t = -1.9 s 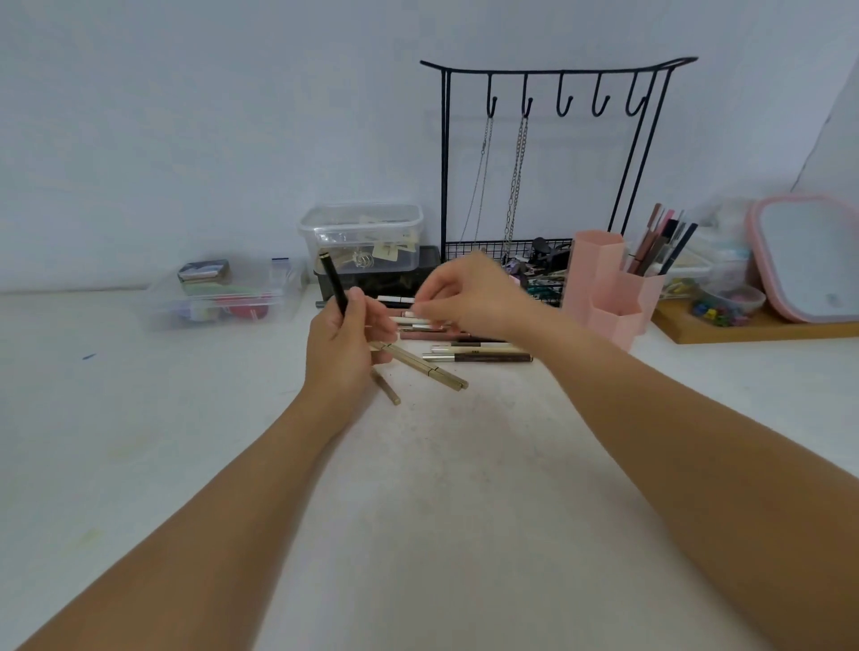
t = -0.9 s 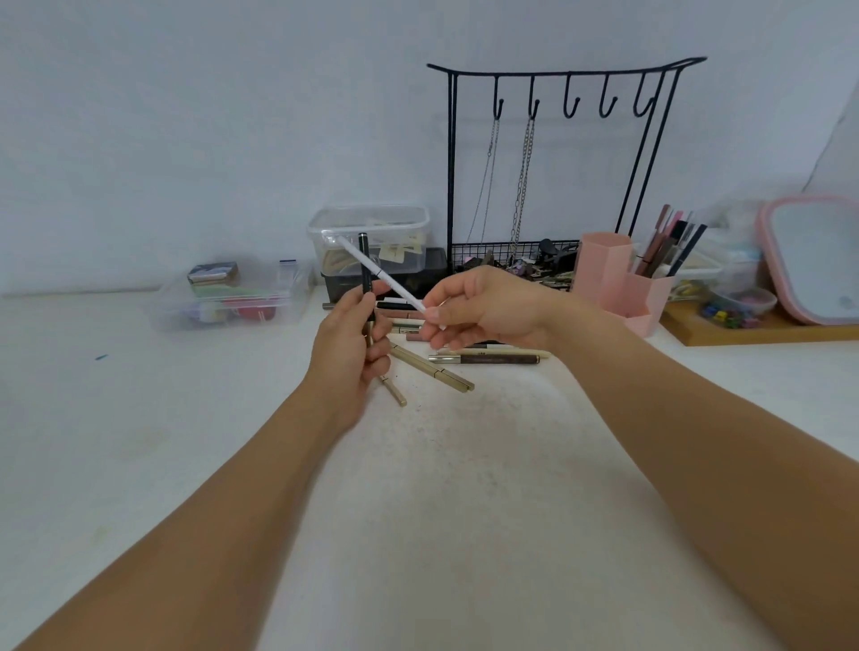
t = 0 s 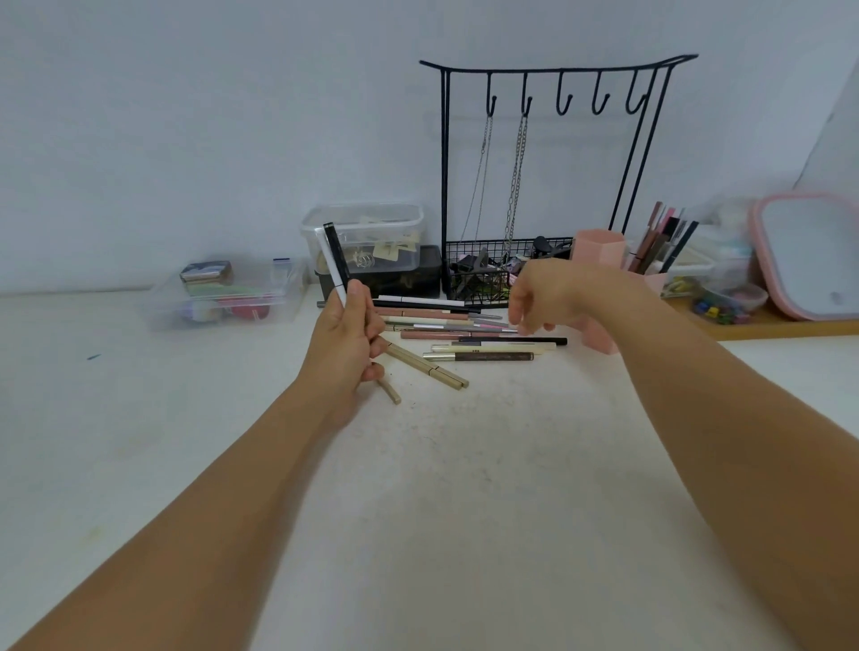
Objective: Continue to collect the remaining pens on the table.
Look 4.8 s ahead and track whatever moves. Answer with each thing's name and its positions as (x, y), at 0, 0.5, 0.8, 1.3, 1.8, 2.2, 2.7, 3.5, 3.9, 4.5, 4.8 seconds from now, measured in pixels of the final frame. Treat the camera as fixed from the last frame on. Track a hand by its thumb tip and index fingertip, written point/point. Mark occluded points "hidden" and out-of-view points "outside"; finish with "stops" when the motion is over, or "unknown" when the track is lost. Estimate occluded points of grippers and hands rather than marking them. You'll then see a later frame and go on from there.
black pen with metal trim: (341, 268) (358, 282) (362, 284) (347, 284) (362, 284) (365, 286) hidden hidden hidden hidden hidden
slim white pen: (337, 282) (348, 291) (350, 292) (341, 292) (359, 297) (360, 297) (334, 296) (354, 292) (359, 288) (331, 293) (336, 294)
plain black pen: (513, 340) (512, 339) (511, 341) (485, 316) (397, 306) (380, 305) (346, 287) (361, 282) (366, 281) (352, 284) (358, 284)
brown pen with silver cap: (479, 356) (479, 356) (479, 356) (479, 356) (479, 356) (479, 356) (480, 357) (396, 299) (375, 297) (343, 296) (353, 294)
left hand: (358, 276)/(369, 312) (380, 288)/(365, 329) (382, 296)/(371, 332) (369, 296)/(381, 323) (385, 290)/(418, 295) (395, 297)/(422, 305) (387, 297)/(369, 332) (403, 282)/(401, 319) (400, 294)/(416, 324) (388, 303)/(361, 335) (388, 302)/(376, 332)
right hand: (521, 329)/(515, 326) (542, 336)/(536, 339) (535, 339)/(534, 340) (505, 320)/(498, 318) (414, 335)/(414, 336) (392, 336)/(395, 337) (485, 361)/(486, 351) (400, 316)/(402, 320) (383, 327)/(386, 328) (502, 350)/(504, 340) (495, 353)/(500, 348)

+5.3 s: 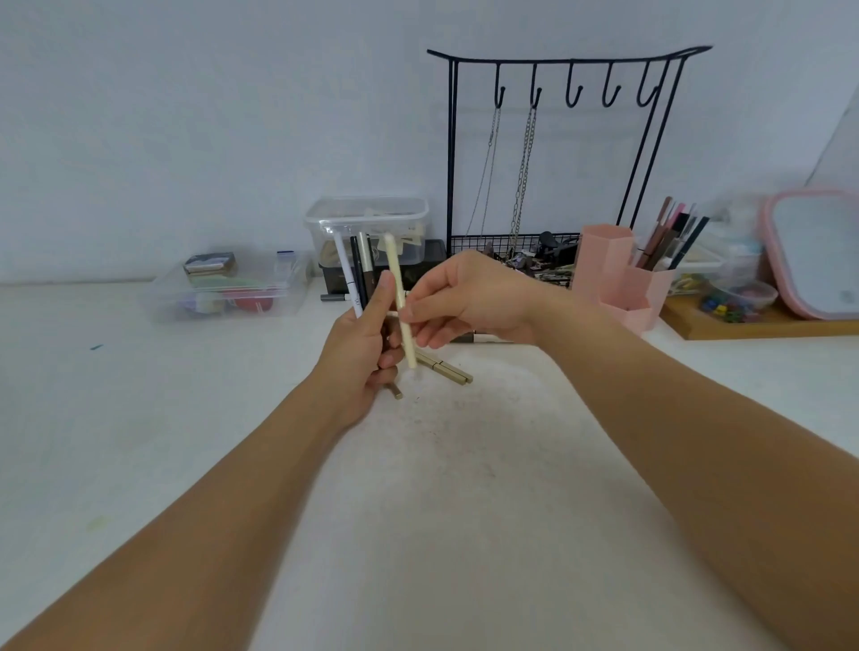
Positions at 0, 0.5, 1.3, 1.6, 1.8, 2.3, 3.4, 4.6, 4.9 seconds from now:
slim white pen: (353, 287) (347, 288) (348, 290) (354, 288) (361, 285) (362, 288) (344, 291) (375, 294) (342, 286)
brown pen with silver cap: (370, 282) (365, 285) (358, 290) (363, 288) (370, 285) (371, 295) (352, 291) (381, 299) (350, 288)
cream pen: (401, 302) (373, 313) (367, 286) (373, 282) (379, 279) hidden hidden hidden hidden
white pen with grey cap: hidden (482, 348) (495, 335) (428, 278) (398, 286) (383, 295) (361, 291) (389, 305) (360, 288)
dusty pink pen: (452, 331) (452, 331) (452, 331) (452, 331) (452, 331) hidden (410, 279) (405, 292) (372, 278)
left hand: (395, 271)/(404, 323) (384, 290)/(393, 319) (406, 298)/(388, 326) (405, 285)/(397, 324) (407, 276)/(407, 324) (427, 327)/(404, 328) (398, 293)/(401, 325) (435, 310)/(412, 343) (406, 295)/(382, 325)
right hand: (405, 318)/(405, 322) (393, 326)/(402, 324) (499, 340)/(505, 337) (433, 291)/(429, 287) (402, 299)/(399, 293) (380, 322)/(395, 314) (462, 261)/(453, 257) (400, 282)/(402, 285) (482, 316)/(486, 311)

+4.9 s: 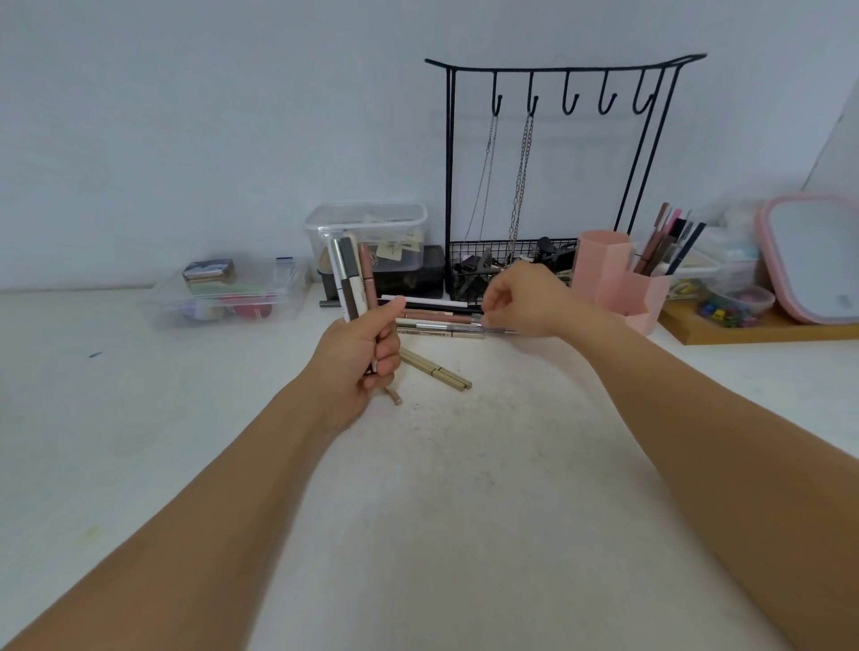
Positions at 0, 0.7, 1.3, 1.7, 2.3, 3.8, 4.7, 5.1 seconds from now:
brown pen with silver cap: (349, 295) (353, 299) (354, 298) (356, 306) (347, 296) (328, 296) stops
white pen with grey cap: (358, 295) (362, 302) (365, 301) (370, 312) (359, 300) (341, 297) stops
thin lilac and silver pen: (481, 329) (447, 288) (377, 301) (374, 285) (363, 269) hidden hidden hidden
white and silver pen: (440, 333) (440, 333) hidden hidden (435, 335) (342, 264) stops
grey pen: hidden hidden hidden hidden hidden hidden (457, 298) (393, 273)
left hand: (405, 302)/(381, 332) (407, 298)/(394, 331) (397, 277)/(412, 331) (421, 309)/(412, 328) (399, 296)/(376, 335) (385, 290)/(378, 320) (392, 293)/(369, 322) (392, 282)/(376, 322)
right hand: (481, 321)/(485, 317) (458, 307)/(456, 309) (388, 314)/(389, 319) (387, 323)/(386, 319) (458, 340)/(457, 341) (414, 313)/(420, 313) (486, 294)/(491, 303) (404, 287)/(401, 300)

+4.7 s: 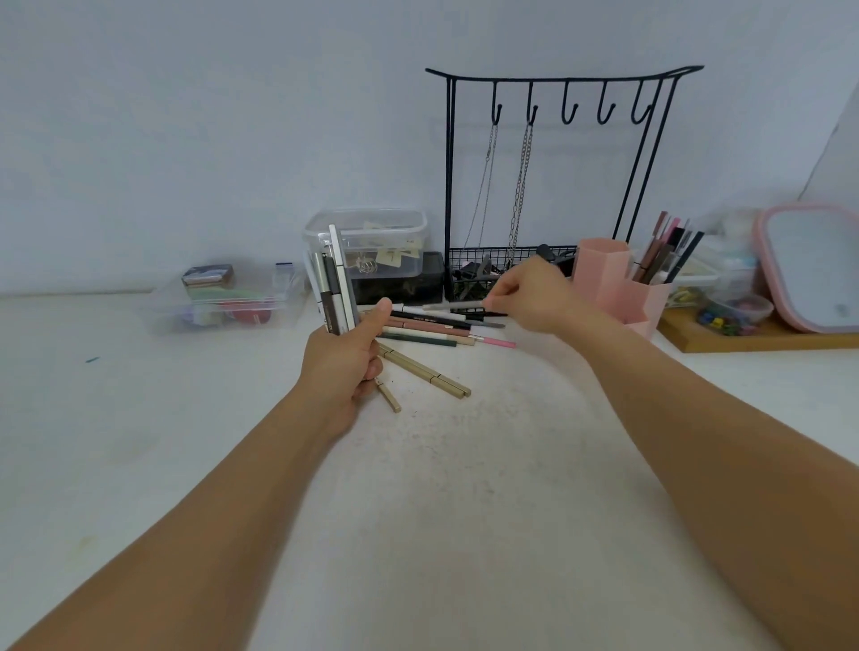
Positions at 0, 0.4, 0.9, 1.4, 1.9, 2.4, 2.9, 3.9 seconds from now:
brown pen with silver cap: (329, 306) (329, 306) (353, 309) hidden hidden hidden hidden hidden
white and silver pen: (342, 279) (344, 276) (364, 274) hidden hidden hidden hidden hidden
grey pen: (456, 305) (392, 280) (376, 309) (364, 307) (360, 302) (355, 297) hidden hidden
pink and silver pen: (464, 336) (464, 336) (464, 336) (464, 336) (457, 310) (376, 267) (357, 296) (334, 273)
beige pen: (429, 336) (429, 336) (429, 336) (429, 336) (429, 336) hidden hidden (425, 276)
left hand: (391, 300)/(368, 329) (391, 289)/(376, 329) (410, 300)/(410, 345) (397, 325)/(391, 333) (393, 311)/(376, 332) (391, 291)/(388, 329) (394, 310)/(390, 331) (382, 292)/(369, 326)
right hand: (485, 301)/(491, 310) (404, 294)/(400, 307) (391, 341)/(393, 340) (474, 327)/(477, 318) (491, 324)/(494, 327) (394, 320)/(387, 321) (387, 347)/(391, 331) (469, 301)/(462, 301)

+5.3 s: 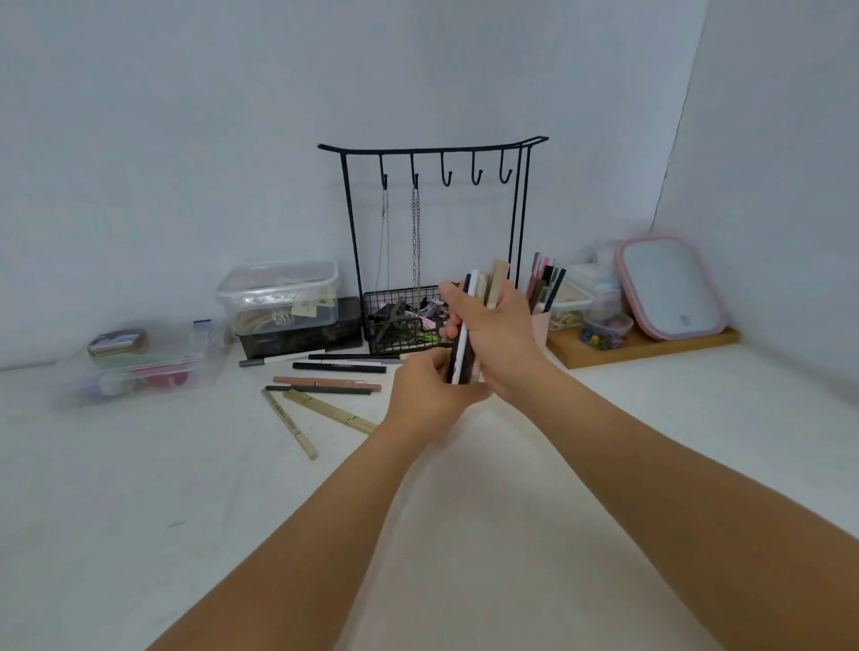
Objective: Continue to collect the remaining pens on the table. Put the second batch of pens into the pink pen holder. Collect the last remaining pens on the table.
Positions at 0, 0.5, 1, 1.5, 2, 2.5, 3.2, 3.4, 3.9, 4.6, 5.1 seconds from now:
beige pen: (494, 295) (555, 233) (518, 237) (490, 257) (487, 268) (485, 279) stops
white pen with grey cap: (279, 358) (279, 358) (279, 358) (279, 358) (279, 358) (279, 358) (271, 360) (287, 368) (348, 370) (298, 362) (282, 345)
slim gold pen: (289, 423) (289, 423) (289, 423) (289, 423) (289, 423) (289, 423) (289, 423) (283, 426) (341, 422) (349, 418) (349, 418)
left hand: (487, 387)/(473, 379) (459, 380)/(460, 353) (443, 372)/(448, 354) (431, 368)/(435, 350) (406, 341)/(408, 326) (264, 387)/(264, 376) (269, 407)/(261, 386) (286, 410)/(270, 386) (336, 409)/(317, 390) (295, 355)/(323, 357) (284, 359)/(306, 371)
right hand: (444, 288)/(459, 307) (509, 217)/(525, 218) (478, 235)/(492, 237) (465, 284)/(487, 279) (449, 241)/(483, 206) (358, 349)/(341, 343) (316, 362)/(311, 362) (329, 360)/(332, 365) (377, 368)/(378, 375) (315, 390)/(315, 390) (407, 360)/(404, 348)

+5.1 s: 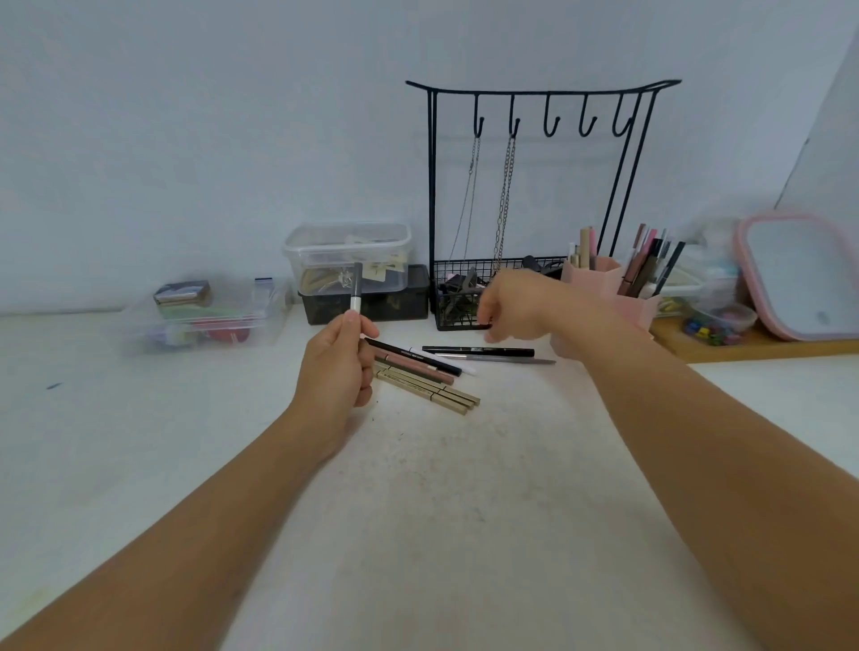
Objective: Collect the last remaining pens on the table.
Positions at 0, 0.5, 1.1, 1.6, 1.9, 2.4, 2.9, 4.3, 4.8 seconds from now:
white pen with grey cap: (356, 306) (373, 322) (360, 312) (360, 305) (339, 298) (344, 309) (349, 314) (341, 307) (339, 306)
black pen with white label: (478, 350) (479, 353) (421, 294) (348, 312) (327, 301) (334, 308) (342, 323) (337, 320) (331, 320)
thin lilac and silver pen: (499, 358) (499, 358) (499, 358) (496, 360) (494, 361) (491, 362) (427, 314) (337, 293) (329, 295)
slim white pen: (440, 361) (440, 361) (440, 361) (440, 361) (440, 361) (440, 361) hidden (423, 363) (424, 323)
left hand: (353, 322)/(377, 338) (373, 337)/(393, 347) (383, 319)/(384, 339) (371, 319)/(387, 339) (353, 307)/(361, 331) (362, 318)/(373, 343) (371, 316)/(385, 340) (362, 317)/(370, 344) (360, 319)/(365, 344)
right hand: (482, 337)/(478, 323) (514, 362)/(511, 352) (433, 339)/(435, 339) (369, 373)/(377, 375) (376, 355)/(386, 352) (502, 371)/(503, 363) (438, 332)/(435, 336) (457, 371)/(467, 367) (445, 347)/(450, 349)

